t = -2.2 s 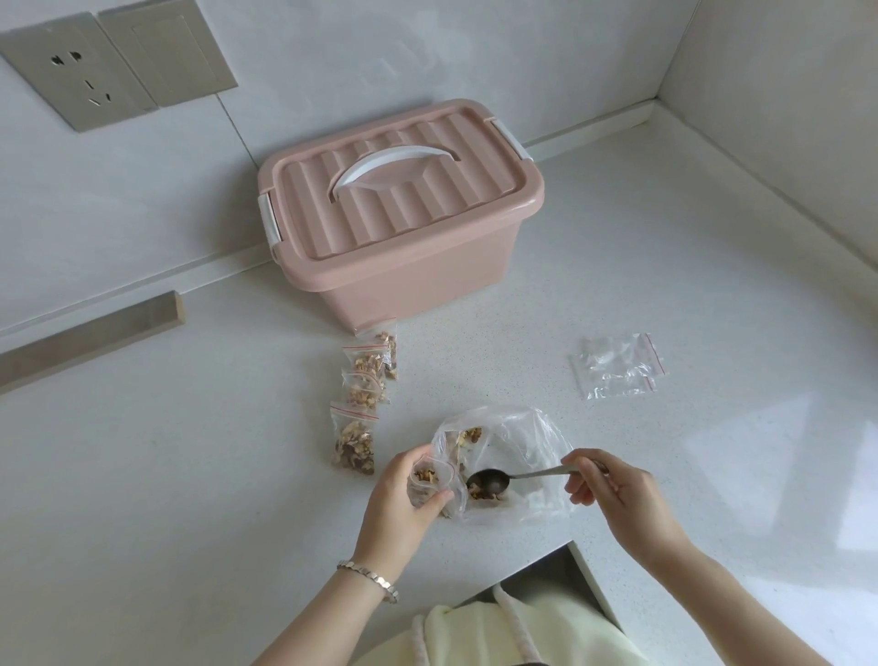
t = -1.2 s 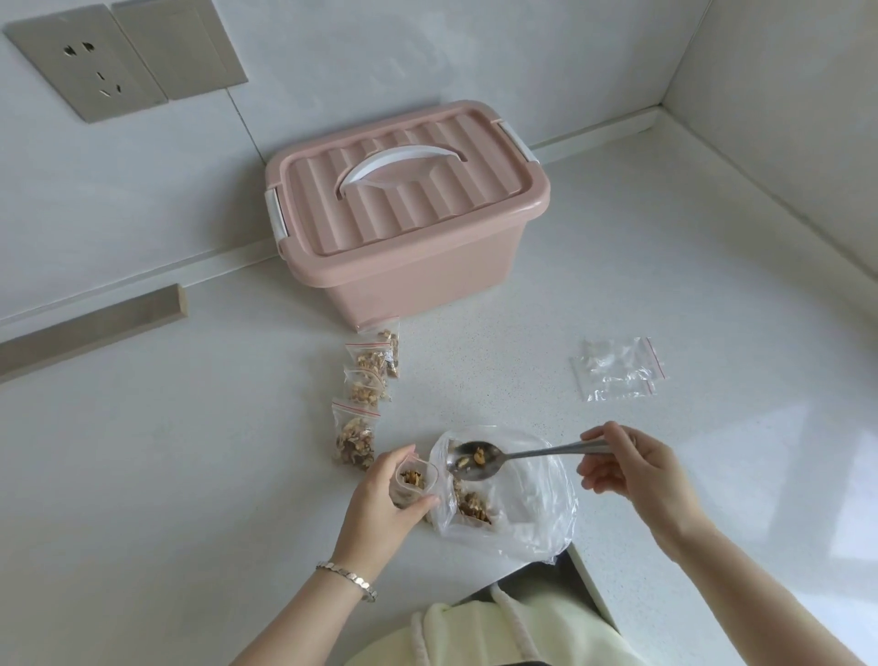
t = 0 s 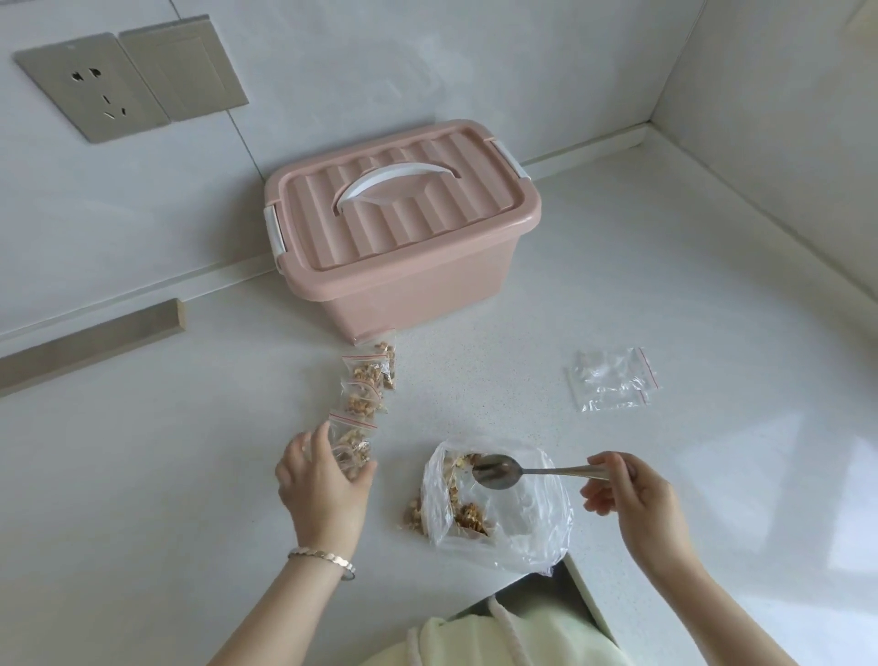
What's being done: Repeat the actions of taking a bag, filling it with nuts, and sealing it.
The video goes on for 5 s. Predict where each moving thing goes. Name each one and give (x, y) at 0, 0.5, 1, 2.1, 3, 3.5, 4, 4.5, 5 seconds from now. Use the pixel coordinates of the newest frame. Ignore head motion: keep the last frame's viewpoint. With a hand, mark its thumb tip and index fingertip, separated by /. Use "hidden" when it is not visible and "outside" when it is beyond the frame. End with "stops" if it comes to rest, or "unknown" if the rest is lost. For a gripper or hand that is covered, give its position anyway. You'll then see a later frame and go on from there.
metal spoon: (540, 471) (580, 477) (561, 461) (561, 461) hidden hidden hidden hidden hidden
large clear plastic bag of nuts: (494, 505) (520, 496) (521, 487) (533, 523) stops
small clear zip bag: (617, 373) (617, 373) (619, 366) (521, 426) (525, 449) (522, 459) (521, 482) (508, 468) (508, 484)
left hand: (372, 468)/(329, 431) (449, 469)/(448, 432) (452, 474)/(450, 433) (527, 430)/(523, 437) (525, 458)/(527, 455) (517, 466)/(524, 462) (509, 469)/(520, 477) (500, 474)/(512, 424) (547, 525)/(522, 446)
right hand: (609, 457)/(585, 469) (598, 481)/(598, 489) (626, 381)/(622, 378) (514, 448)/(508, 430) (513, 472)/(513, 461) (520, 479)/(514, 462) (519, 494)/(511, 483) (531, 473)/(522, 462) (521, 484)/(519, 472)

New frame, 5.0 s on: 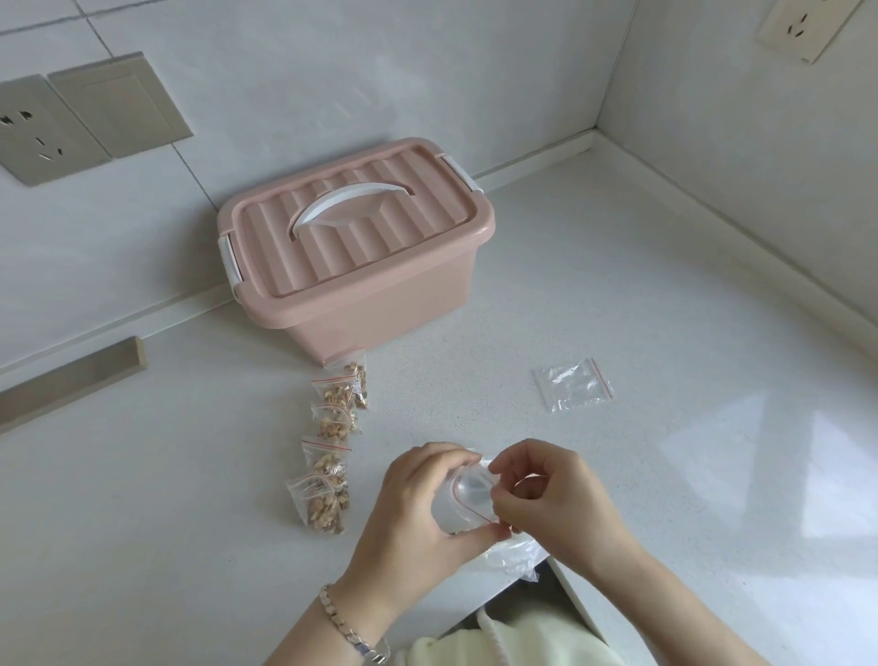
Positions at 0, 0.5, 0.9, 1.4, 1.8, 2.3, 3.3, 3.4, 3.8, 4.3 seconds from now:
metal spoon: hidden (510, 496) (509, 497) (513, 472) (521, 442) (515, 430) (493, 473) (495, 475) (512, 476) (542, 447)
small clear zip bag: (469, 497) (415, 518) (422, 535) (433, 517) (433, 471) (426, 475) (422, 475) (420, 474) (416, 480) (434, 474)
left hand: (516, 533)/(487, 456) (454, 550)/(429, 495) (453, 551)/(443, 527) (459, 518)/(447, 496) (457, 470)/(447, 455) (451, 473)/(435, 452) (441, 464)/(434, 453) (440, 463)/(434, 452) (438, 478)/(425, 457) (467, 493)/(437, 439)
right hand: (490, 494)/(487, 483) (549, 506)/(559, 482) (556, 505)/(560, 490) (569, 480)/(555, 481) (548, 436)/(534, 437) (534, 450)/(521, 439) (519, 486)/(503, 483) (520, 484)/(504, 483) (547, 471)/(530, 482) (595, 420)/(571, 444)

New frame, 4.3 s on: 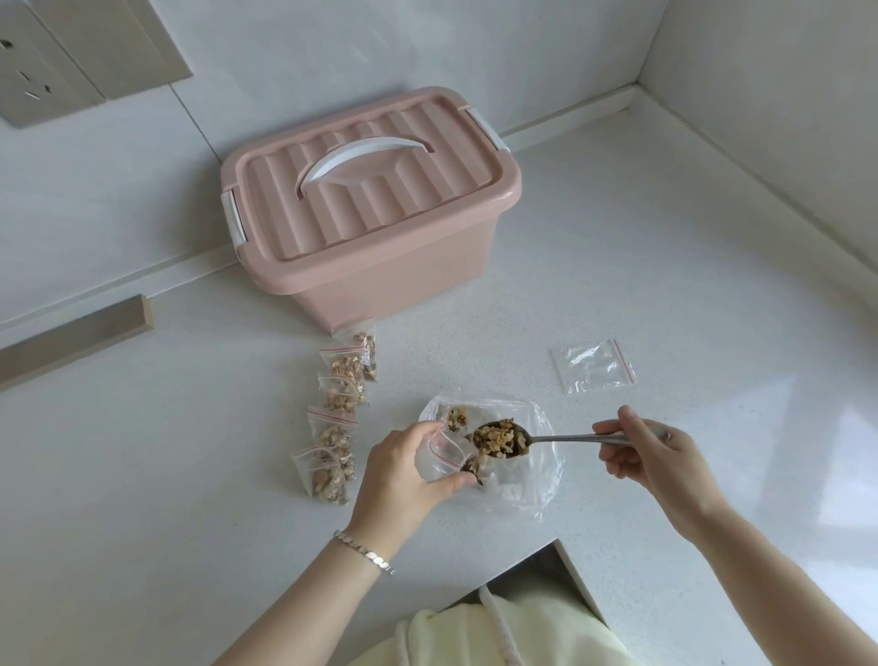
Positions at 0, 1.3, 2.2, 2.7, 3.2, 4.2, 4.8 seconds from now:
metal spoon: (562, 438) (540, 454) (511, 486) (526, 483) (532, 451) (523, 447) (512, 470)
small clear zip bag: (443, 455) (424, 475) (432, 485) (429, 480) (431, 480) stops
left hand: (477, 477)/(447, 418) (447, 488)/(430, 446) (453, 502)/(439, 457) (458, 500)/(436, 452) (464, 496)/(437, 460) (460, 491)/(436, 455) (468, 484)/(443, 453)
right hand: (618, 408)/(590, 432) (570, 456)/(556, 455) (537, 483)/(521, 491) (565, 467)/(545, 483) (582, 411)/(558, 441) (550, 452)/(537, 450) (549, 468)/(528, 476)

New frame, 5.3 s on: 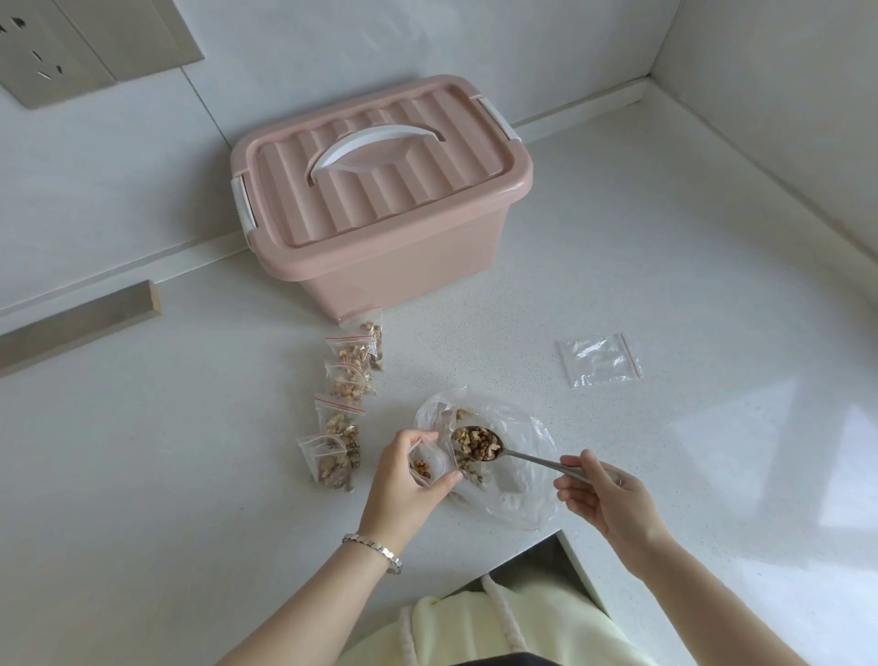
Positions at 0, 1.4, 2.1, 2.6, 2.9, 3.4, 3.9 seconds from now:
metal spoon: (532, 459) (517, 438) (515, 443) (544, 446) (491, 452) (535, 436) (552, 458)
small clear zip bag: (428, 466) (427, 464) (436, 455) (432, 457) (432, 463) (341, 475) (337, 487)
left hand: (460, 474)/(439, 442) (455, 473)/(432, 448) (464, 462)/(439, 421) (464, 471)/(440, 433) (466, 470)/(440, 438) (377, 459)/(317, 456) (443, 447)/(407, 400)
right hand: (581, 451)/(555, 462) (545, 424)/(532, 448) (547, 435)/(526, 446) (596, 432)/(569, 447) (517, 445)/(503, 461) (573, 429)/(553, 442) (594, 448)/(574, 459)

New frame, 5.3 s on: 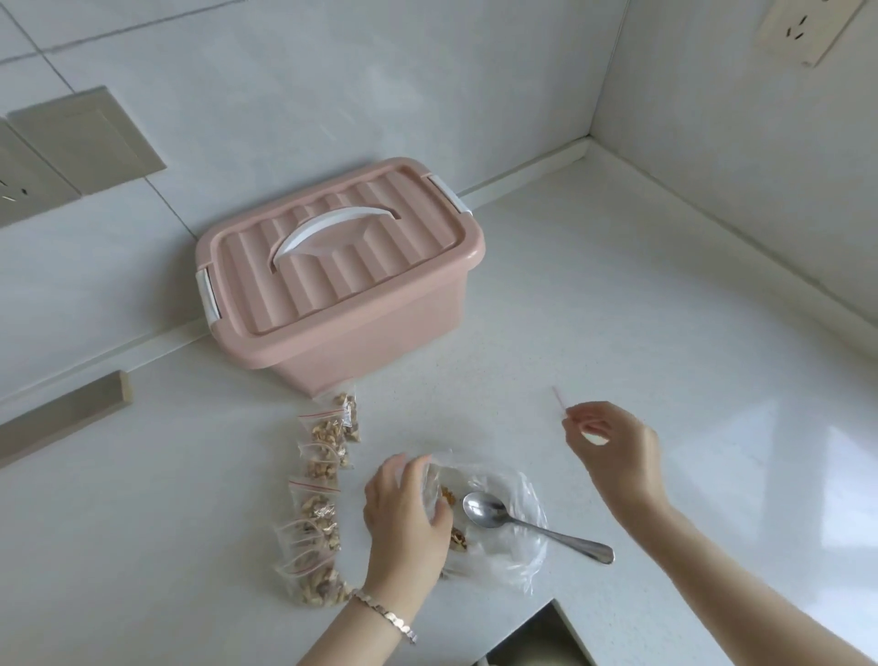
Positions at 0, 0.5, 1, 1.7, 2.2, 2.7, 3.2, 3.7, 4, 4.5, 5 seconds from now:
small clear zip bag: (573, 419) (478, 509) (481, 522) (487, 551) (488, 556) (484, 522) (481, 529) (478, 535) (462, 542) (427, 553) (434, 551)
left hand: (441, 492)/(433, 451) (490, 489)/(491, 499) (483, 509)/(495, 522) (491, 513)/(500, 542) (491, 531)/(494, 567) (479, 515)/(471, 461) (532, 575)/(482, 455) (533, 569)/(483, 471) (502, 548)/(475, 491) (461, 572)/(442, 528) (457, 553)/(447, 526)
right hand: (569, 425)/(565, 415) (475, 513)/(459, 498) (480, 529)/(480, 513) (478, 522)/(479, 541) (485, 540)/(479, 563) (509, 508)/(512, 517) (492, 517)/(493, 515) (490, 508)/(492, 517) (487, 506)/(490, 514) (567, 551)/(577, 521) (580, 547)/(581, 547)

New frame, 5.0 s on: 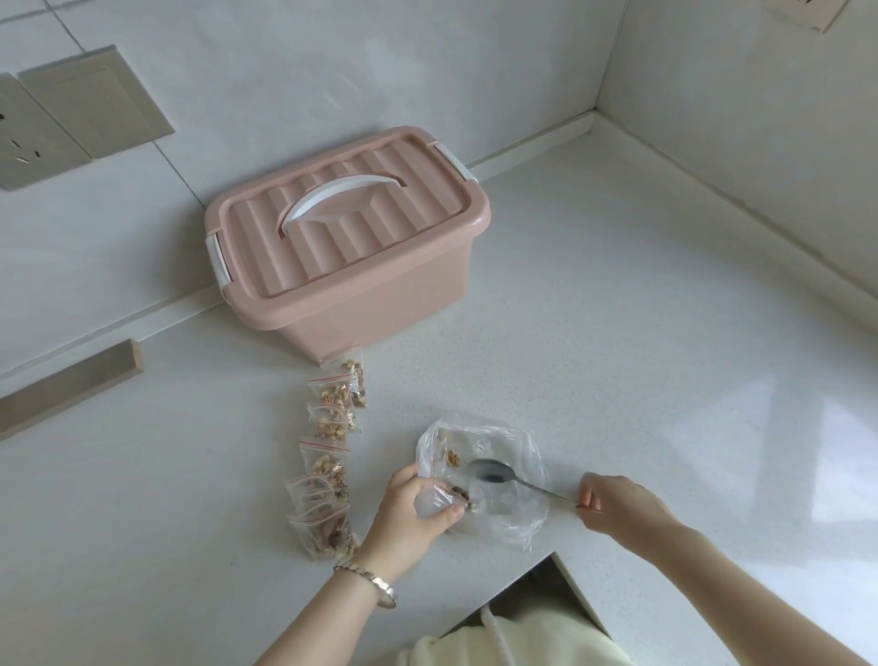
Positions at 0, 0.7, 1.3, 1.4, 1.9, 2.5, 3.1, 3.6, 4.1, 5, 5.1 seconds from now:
metal spoon: (530, 485) (527, 486) (525, 500) (526, 504) (513, 504) (539, 482) (477, 480) (527, 456) (501, 487) (528, 468) (525, 460)
small clear zip bag: (439, 501) (433, 512) (443, 519) (444, 527) (437, 495) (428, 502) (437, 500) (424, 495) (441, 491) (421, 498) (422, 499)
left hand: (461, 506)/(452, 482) (454, 520)/(444, 493) (464, 526)/(452, 497) (467, 529)/(452, 501) (464, 474)/(445, 461) (452, 518)/(437, 471) (457, 516)/(436, 460) (443, 503)/(426, 465) (465, 491)/(454, 465) (441, 503)/(428, 463) (442, 510)/(426, 464)
right hand: (578, 503)/(579, 503) (557, 493)/(541, 495) (570, 512)/(546, 510) (572, 520)/(547, 516) (559, 502)/(534, 509) (601, 465)/(570, 482) (494, 452)/(490, 481) (568, 446)/(544, 455) (536, 490)/(512, 492) (588, 450)/(559, 467) (588, 430)/(560, 453)

